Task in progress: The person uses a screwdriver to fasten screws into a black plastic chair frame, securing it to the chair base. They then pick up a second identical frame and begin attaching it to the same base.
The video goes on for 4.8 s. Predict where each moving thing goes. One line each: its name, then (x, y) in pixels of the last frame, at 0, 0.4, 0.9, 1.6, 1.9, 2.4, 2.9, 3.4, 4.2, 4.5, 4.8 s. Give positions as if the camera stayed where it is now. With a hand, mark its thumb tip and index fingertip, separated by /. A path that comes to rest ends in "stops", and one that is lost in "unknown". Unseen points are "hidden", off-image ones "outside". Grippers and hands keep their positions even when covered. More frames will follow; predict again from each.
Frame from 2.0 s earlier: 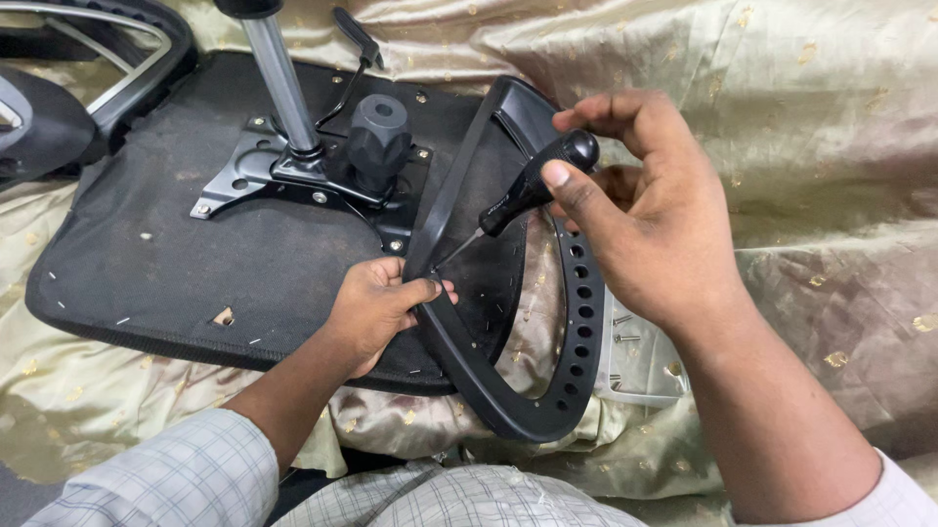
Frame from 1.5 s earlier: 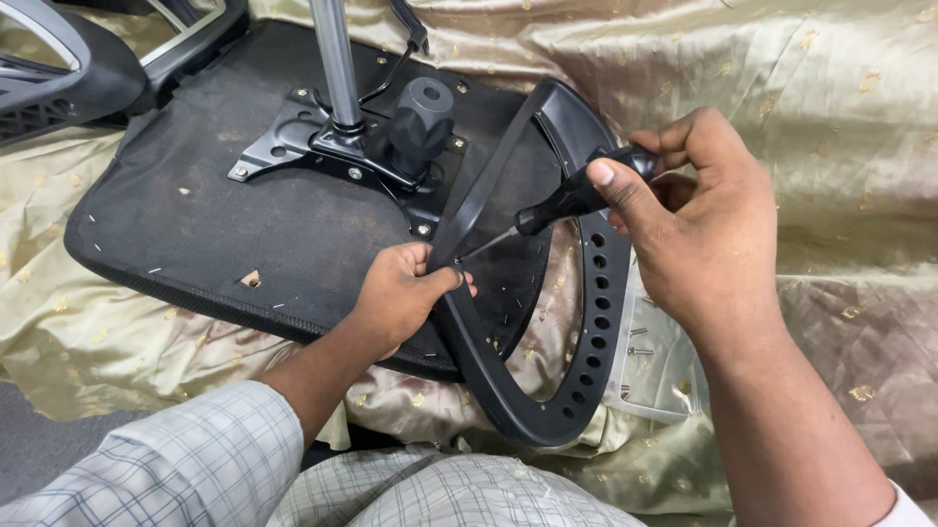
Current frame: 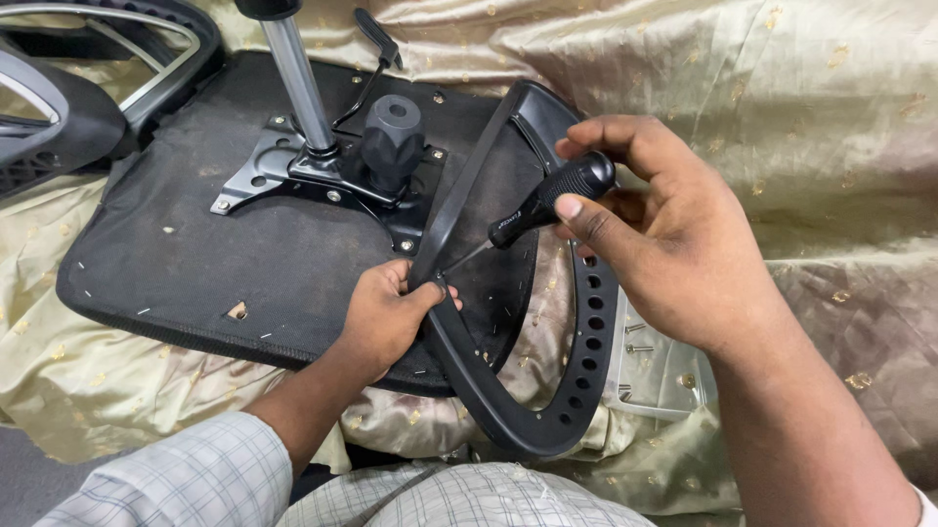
black-handled screwdriver: (531, 214) (525, 213) (520, 215) (521, 218) (606, 187) (610, 347) (611, 380) (567, 288) (599, 279) (493, 294) (368, 288)
black plastic armrest frame: (516, 271) (519, 267) (519, 269) (521, 270) (522, 268) (516, 250) (466, 174) (440, 139) (463, 127) (441, 118) (441, 118)
left hand: (440, 289)/(446, 287) (438, 288)/(445, 288) (440, 290)/(447, 290) (444, 284)/(448, 289) (445, 282)/(451, 285) (438, 234)/(442, 245) (362, 180)/(378, 197) (356, 138)/(367, 156) (410, 208)/(392, 222) (371, 224)/(362, 227) (245, 202)/(234, 199)
right hand: (562, 204)/(569, 141) (549, 184)/(586, 173) (541, 198)/(576, 168) (539, 201)/(569, 177) (698, 130)/(665, 148) (667, 242)/(620, 279) (577, 284)/(571, 304) (552, 218)/(558, 210) (565, 190)/(582, 203) (440, 192)/(462, 227) (306, 189)/(336, 219)

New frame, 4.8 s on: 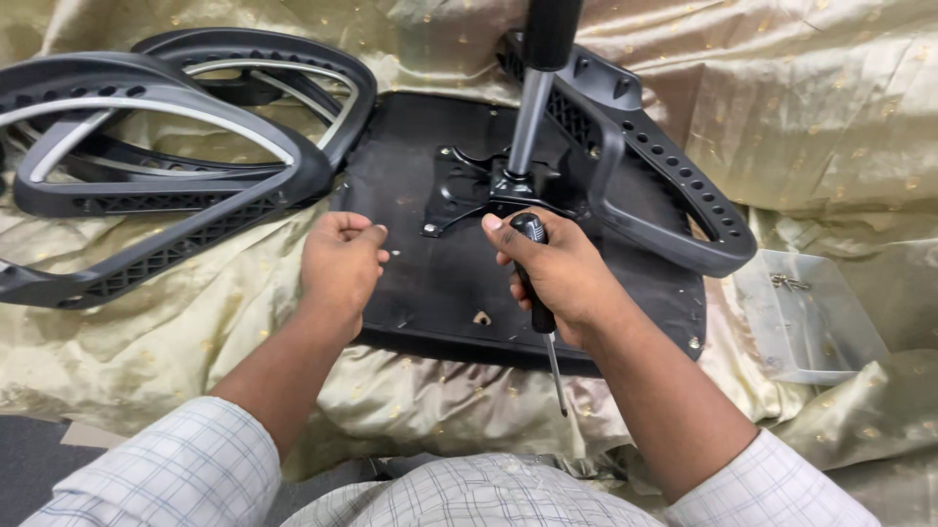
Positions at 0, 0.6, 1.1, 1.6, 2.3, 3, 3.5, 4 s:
black-handled screwdriver: (541, 307) (478, 324) (487, 334) (576, 357) (712, 366) (866, 376) (910, 303) (796, 330)
black plastic armrest frame: (147, 176) (171, 188) (204, 178) (409, 263) (681, 328) (667, 233) (686, 182) (647, 190)
left hand: (383, 228)/(370, 224) (312, 227)/(283, 209) (339, 206)/(308, 200) (526, 314)/(491, 287) (800, 495)/(720, 377) (444, 236)/(466, 282) (528, 98)/(557, 177) (517, 126)/(564, 176)
right hand: (488, 220)/(502, 245) (425, 252)/(440, 262) (426, 264)/(437, 269) (567, 283)/(577, 233) (868, 277)/(889, 270) (934, 225)/(920, 246) outside/(925, 192) (784, 238)/(770, 241)

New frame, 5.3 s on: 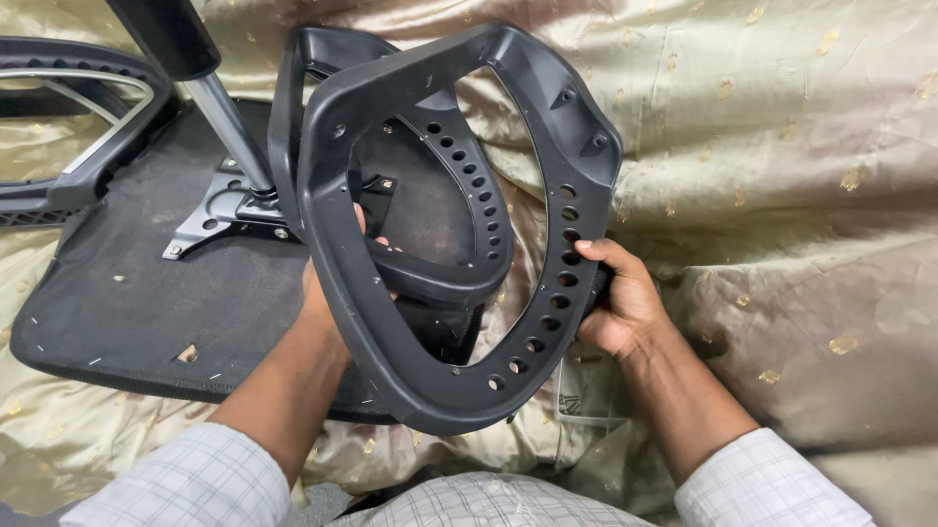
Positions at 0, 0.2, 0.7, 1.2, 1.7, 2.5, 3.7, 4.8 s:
black-handled screwdriver: (596, 293) (596, 289) (569, 298) (567, 295) (565, 302) (542, 315) (592, 354) (517, 378)
black plastic armrest frame: (396, 173) (396, 173) (396, 173) (416, 160) (426, 168) (411, 183) (365, 271) (73, 335)
black plastic armrest frame: (457, 227) (461, 223) (451, 220) (446, 227) (442, 232) (430, 223) (482, 246) (424, 238)
left hand: (350, 217)/(365, 233) (374, 216)/(370, 227) (391, 237)/(389, 224) (394, 248)/(399, 248) (370, 257)/(402, 268) (319, 247)/(336, 249) (258, 322)/(281, 322) outside/(11, 448)
right hand: (584, 246)/(568, 245) (582, 245)/(567, 244) (566, 247)/(551, 246) (559, 250)/(541, 245) (551, 245)/(534, 246) (538, 237)/(530, 243) (598, 284)/(588, 276) (538, 293)/(523, 289)

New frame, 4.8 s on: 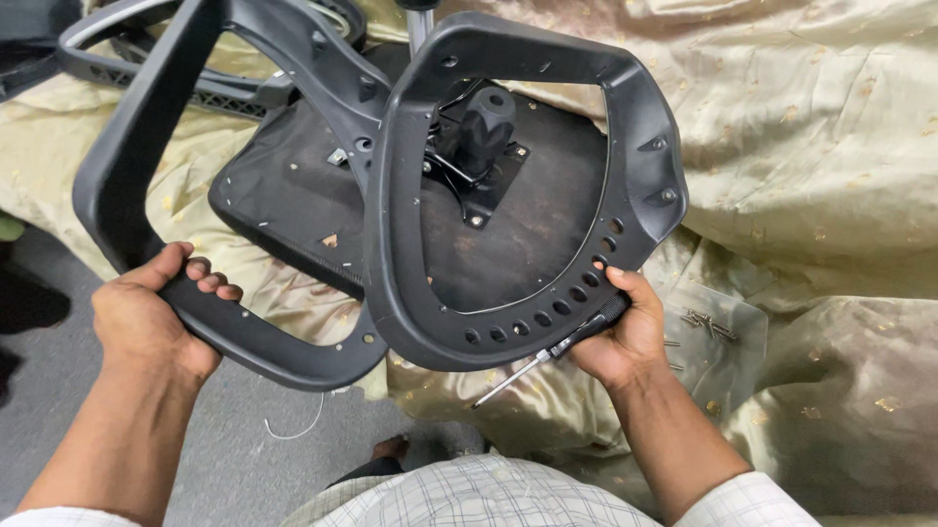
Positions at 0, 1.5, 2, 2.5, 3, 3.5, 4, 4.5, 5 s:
black-handled screwdriver: (564, 344) (588, 312) (585, 315) (603, 316) (602, 362) (661, 348) (646, 329) (650, 325) (657, 316)
black plastic armrest frame: (242, 183) (296, 104) stops
black plastic armrest frame: (520, 190) (501, 186) (497, 180) (519, 177) (520, 185) stops
left hand: (170, 247)/(183, 250) (392, 189)/(410, 216) (408, 194)/(428, 218) (470, 209)/(437, 271) (516, 306)/(498, 363) (656, 397)/(635, 363) (643, 374)/(632, 360) (641, 371)/(640, 355) (661, 345)/(654, 344)
right hand: (610, 273)/(597, 266) (599, 221)/(587, 236) (587, 230)/(581, 236) (608, 239)/(613, 227) (636, 281)/(637, 302) (768, 316)/(708, 315) (663, 367)/(657, 355) (647, 366)/(655, 361) (633, 339)/(640, 335)

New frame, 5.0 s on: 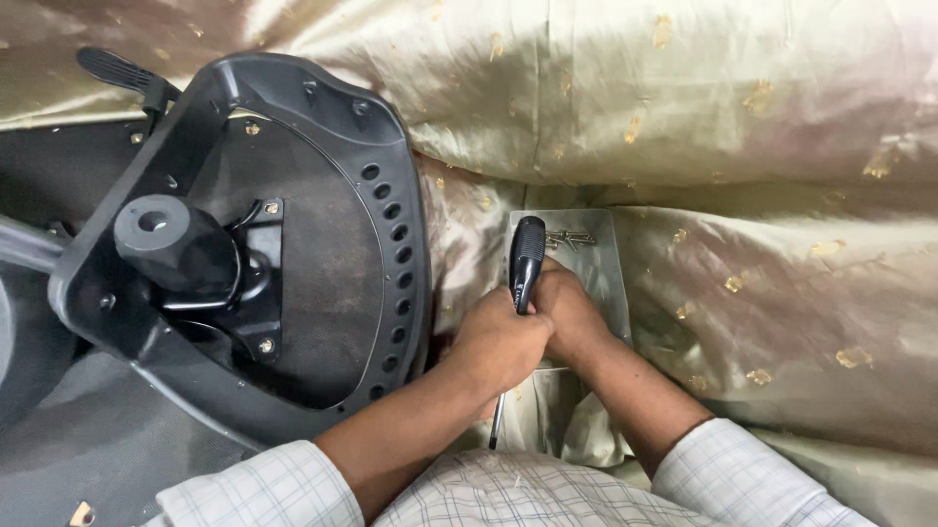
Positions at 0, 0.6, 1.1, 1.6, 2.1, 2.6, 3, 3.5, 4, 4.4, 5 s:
black-handled screwdriver: (522, 285) (315, 242) (209, 293) (88, 355) (83, 353) (123, 415) (143, 446) (156, 435) (158, 439) (157, 444) (139, 471)
black plastic armrest frame: (252, 249) (252, 249) (252, 249) (252, 249) (273, 263) (291, 302) (282, 305) (295, 305) (293, 309) (298, 316) (310, 325)
small metal screw: hidden (412, 219) (232, 316) (197, 338) (200, 329) (235, 404) (246, 419) (237, 405) (234, 418) (242, 416) hidden
left hand: (540, 320)/(533, 317) (354, 222)/(343, 240) (229, 322)/(219, 343) (121, 392)/(115, 374) (167, 346)/(116, 363) (205, 426)/(179, 412) (225, 440)/(178, 445) (239, 443)/(187, 445) (243, 448)/(189, 448) (243, 455)/(195, 448) (243, 452)/(187, 464)
right hand: (516, 306)/(521, 297) (427, 227)/(434, 222) (250, 318)/(242, 316) (215, 337)/(215, 336) (217, 327)/(223, 327) (249, 405)/(253, 393) (263, 416)/(271, 408) (266, 392)/(256, 390) (261, 395)/(249, 400) (264, 398)/(256, 402) (70, 456)/(90, 388)

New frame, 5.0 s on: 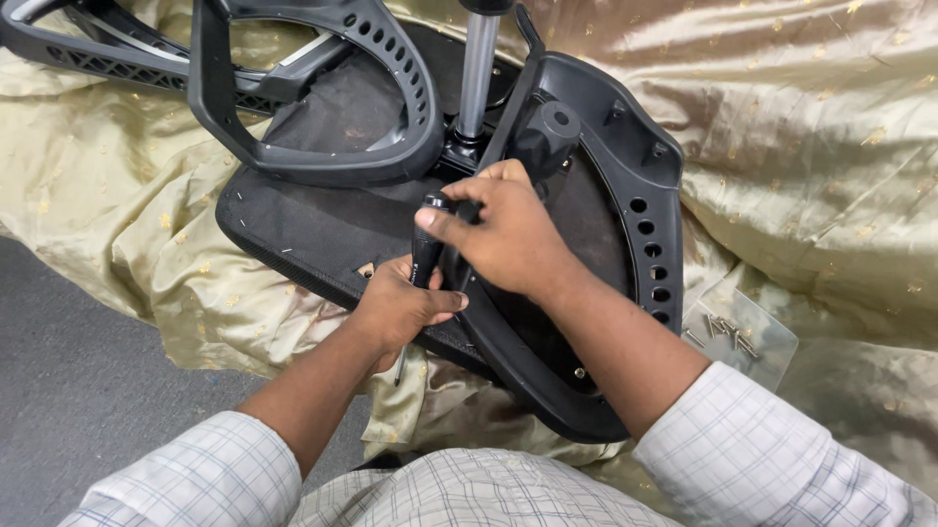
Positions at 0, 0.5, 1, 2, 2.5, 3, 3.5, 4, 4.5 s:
black-handled screwdriver: (424, 266) (453, 245) (547, 192) (540, 200) (512, 200) (509, 202) (513, 215) (527, 210) (531, 229)
left hand: (467, 302)/(434, 286) (439, 311)/(446, 255) (450, 295)/(444, 269) (457, 277)/(448, 265) (457, 275)/(447, 263) (465, 291)/(450, 267) (467, 300)/(449, 269) (464, 290)/(462, 279) (460, 290)/(457, 285)
right hand: (429, 225)/(448, 198) (478, 181)/(473, 179) (585, 144)/(607, 107) (563, 165)/(590, 118) (515, 188)/(533, 97) (537, 178)/(526, 128) (544, 194)/(560, 167) (556, 174)/(564, 142) (560, 195)/(550, 140)

